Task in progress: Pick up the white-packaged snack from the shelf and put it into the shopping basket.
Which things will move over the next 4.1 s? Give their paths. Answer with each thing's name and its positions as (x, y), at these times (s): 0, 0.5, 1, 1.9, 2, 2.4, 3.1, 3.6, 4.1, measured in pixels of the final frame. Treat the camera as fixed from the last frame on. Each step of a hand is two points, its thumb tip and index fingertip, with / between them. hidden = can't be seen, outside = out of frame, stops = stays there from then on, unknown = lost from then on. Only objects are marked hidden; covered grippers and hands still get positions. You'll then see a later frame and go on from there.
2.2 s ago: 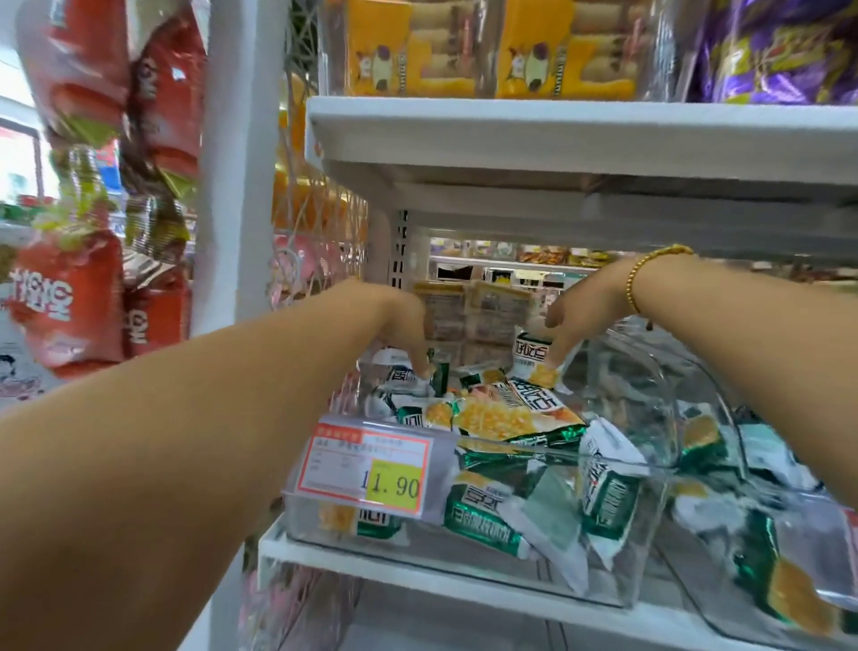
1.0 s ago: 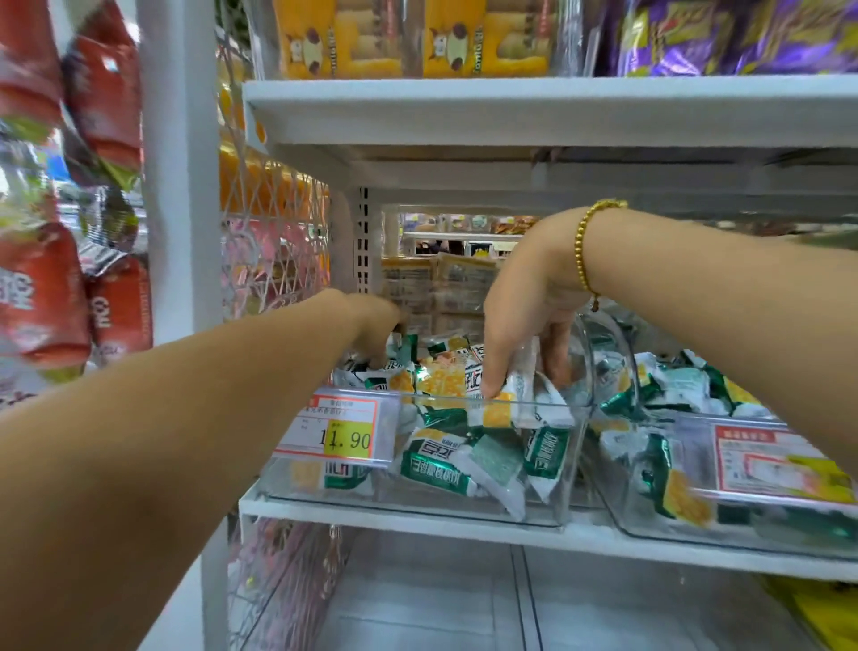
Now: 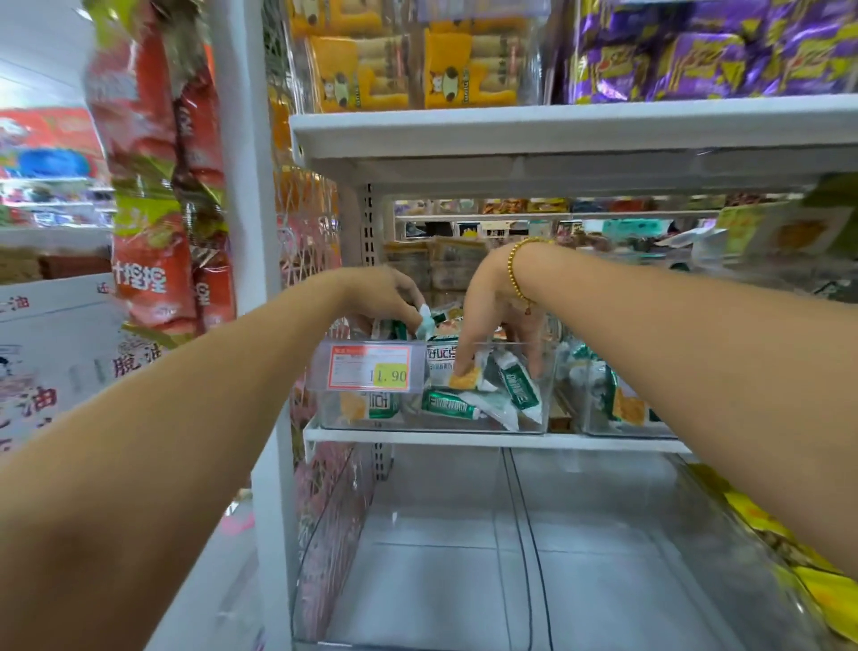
bunch of white-green snack packets: (463, 366) (485, 306) (724, 435) outside outside outside hidden hidden hidden
white-green snack packet: (420, 325) (406, 308) (565, 466) outside outside outside hidden hidden hidden
left hand: (423, 324)/(425, 314) (423, 309)/(403, 300) (539, 429)/(518, 392) outside outside outside (404, 305)/(392, 311) (414, 350)/(413, 327) (400, 357)/(399, 337)
right hand: (468, 374)/(472, 347) (471, 305)/(481, 308) (658, 370)/(621, 383) outside outside outside (459, 293)/(467, 293) (470, 302)/(474, 297) (459, 310)/(459, 294)

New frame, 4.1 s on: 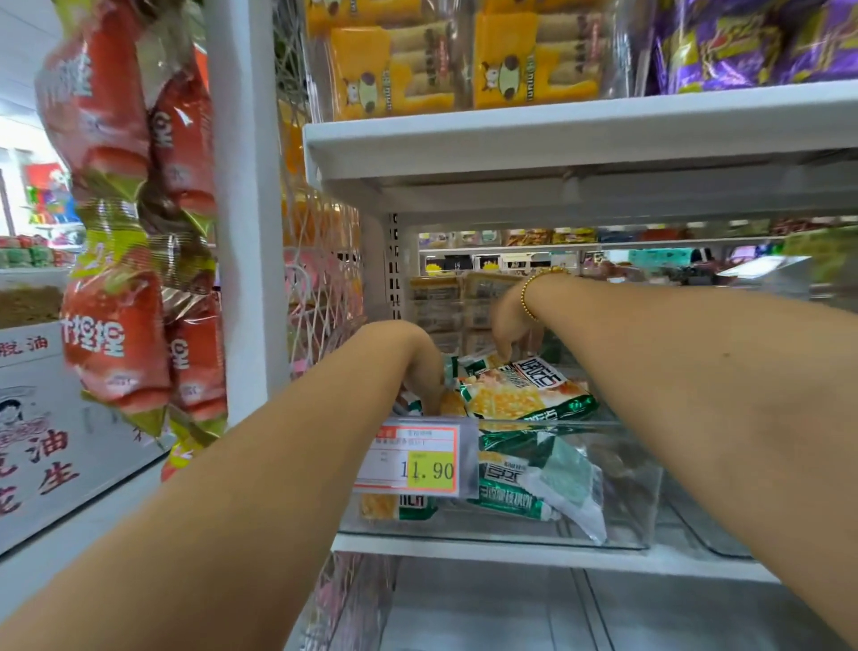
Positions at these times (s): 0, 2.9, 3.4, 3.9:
bunch of white-green snack packets: (413, 399) (431, 347) (504, 511) outside
left hand: (434, 417)/(431, 389) (451, 354)/(419, 314) (598, 528)/(462, 439) outside

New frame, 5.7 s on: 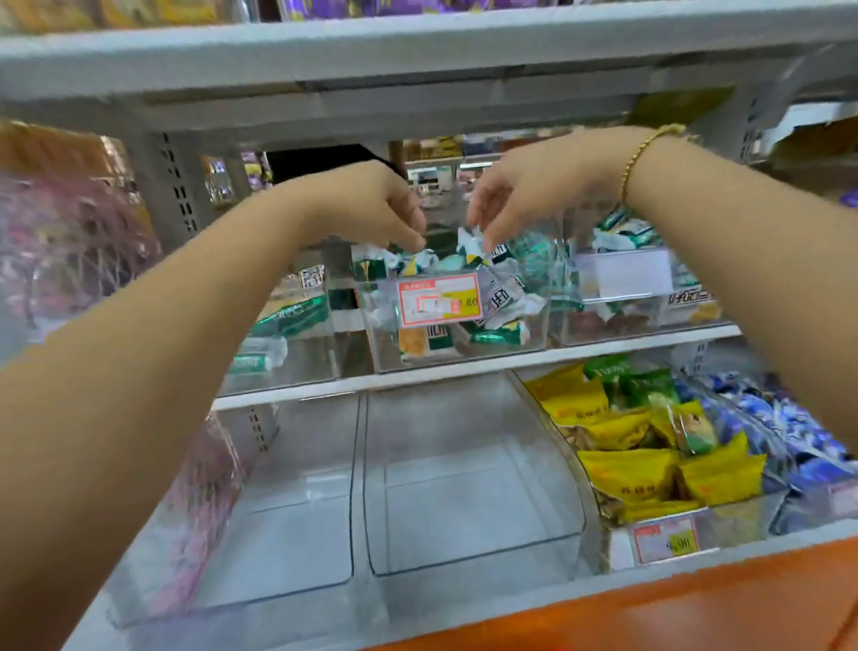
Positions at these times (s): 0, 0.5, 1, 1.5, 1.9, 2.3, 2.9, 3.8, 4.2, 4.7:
bunch of white-green snack packets: (391, 263) (391, 263) (398, 267) (401, 262) (402, 264) (397, 255) (418, 265) (387, 528) outside outside
bunch of white-green snack packets: (480, 251) (480, 251) (477, 252) (471, 252) (473, 254) (474, 216) (517, 195) (619, 483) outside outside
right hand: (477, 249)/(470, 228) (482, 264)/(464, 226) (472, 270)/(469, 222) (459, 273)/(458, 230) (458, 270)/(466, 252) (452, 243)/(453, 202) (481, 211)/(506, 132) (571, 474)/(522, 321) outside outside

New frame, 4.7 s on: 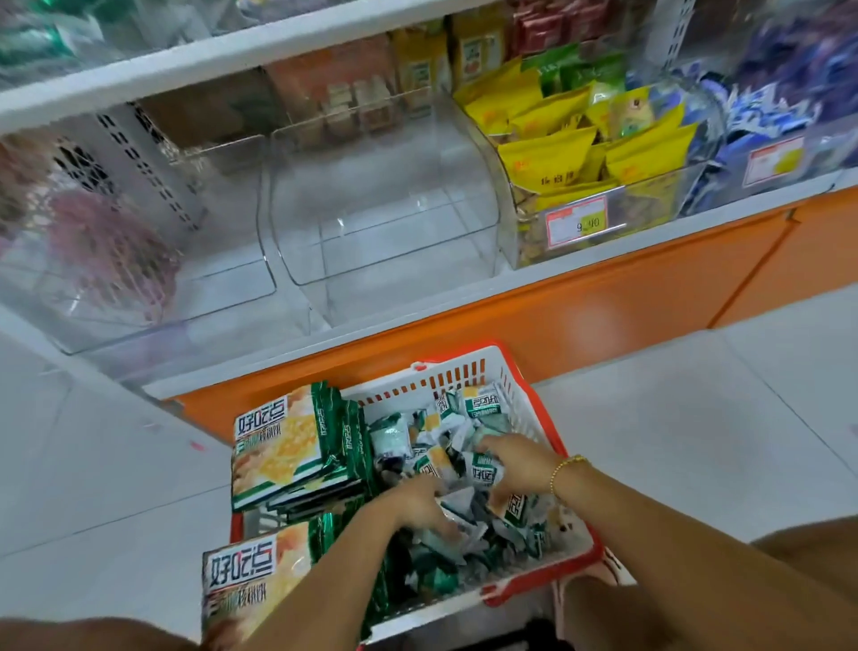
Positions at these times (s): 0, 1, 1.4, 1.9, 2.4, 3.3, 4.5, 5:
left hand: (463, 539)/(446, 514) outside outside outside outside outside outside outside
right hand: (490, 505)/(473, 445) outside outside outside outside outside outside outside

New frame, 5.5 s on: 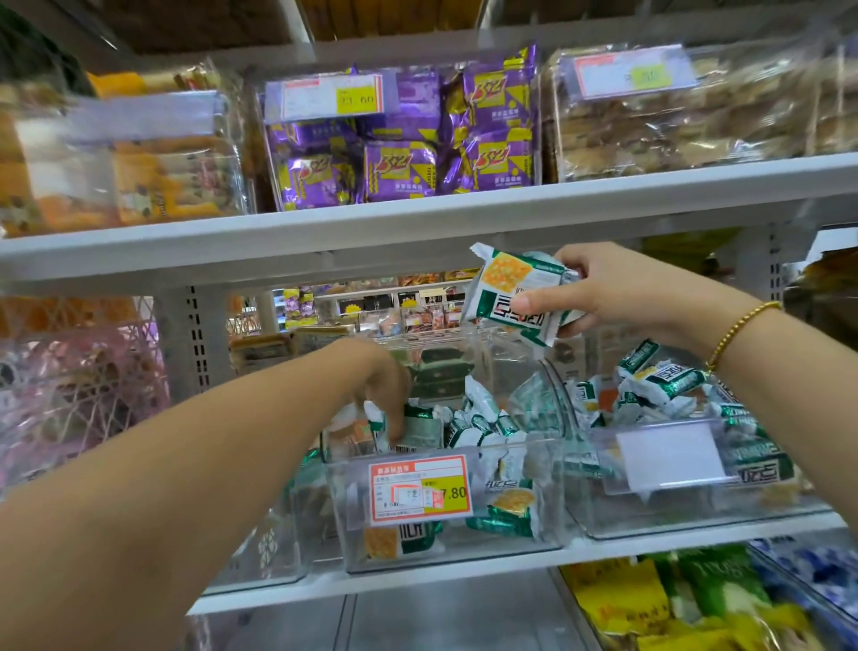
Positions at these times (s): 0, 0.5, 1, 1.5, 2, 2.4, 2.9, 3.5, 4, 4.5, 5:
bunch of white-green snack packets: (406, 425) (415, 426) (413, 430) (416, 420) (419, 422) (414, 417) (339, 484) outside outside hidden hidden
bunch of white-green snack packets: (517, 294) (535, 302) (546, 310) (549, 310) (545, 308) (544, 300) (634, 534) outside outside hidden hidden
left hand: (398, 440)/(393, 410) (419, 450)/(398, 422) (452, 436)/(444, 414) (420, 435)/(428, 411) (418, 439)/(409, 409) (421, 435)/(407, 406) (385, 562)/(359, 492) outside outside (446, 542)/(409, 584) (493, 402)/(493, 375)
right hand: (514, 307)/(521, 289) (520, 313)/(537, 294) (539, 325)/(538, 306) (538, 325)/(541, 303) (537, 321)/(536, 297) (534, 315)/(537, 291) (631, 552)/(579, 442) outside outside (561, 564)/(596, 568) (624, 419)/(611, 373)

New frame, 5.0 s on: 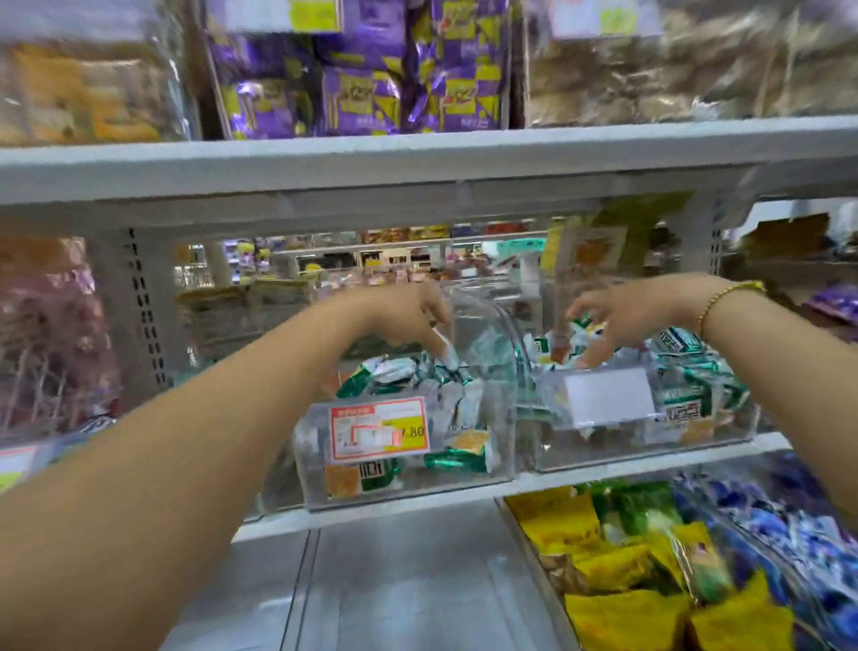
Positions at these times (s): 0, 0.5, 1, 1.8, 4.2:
white-green snack packet: hidden (455, 365) (446, 364) (437, 343) hidden
bunch of white-green snack packets: (684, 403) (684, 403) (685, 396) (691, 401) (649, 265)
left hand: (453, 351)/(454, 326) (455, 380)/(456, 348) (435, 375)/(464, 368) (436, 338)/(431, 332) unknown
right hand: (574, 366)/(565, 326) (624, 361)/(624, 339) (685, 389)/(648, 353) (671, 388)/(702, 366) (627, 277)/(640, 277)

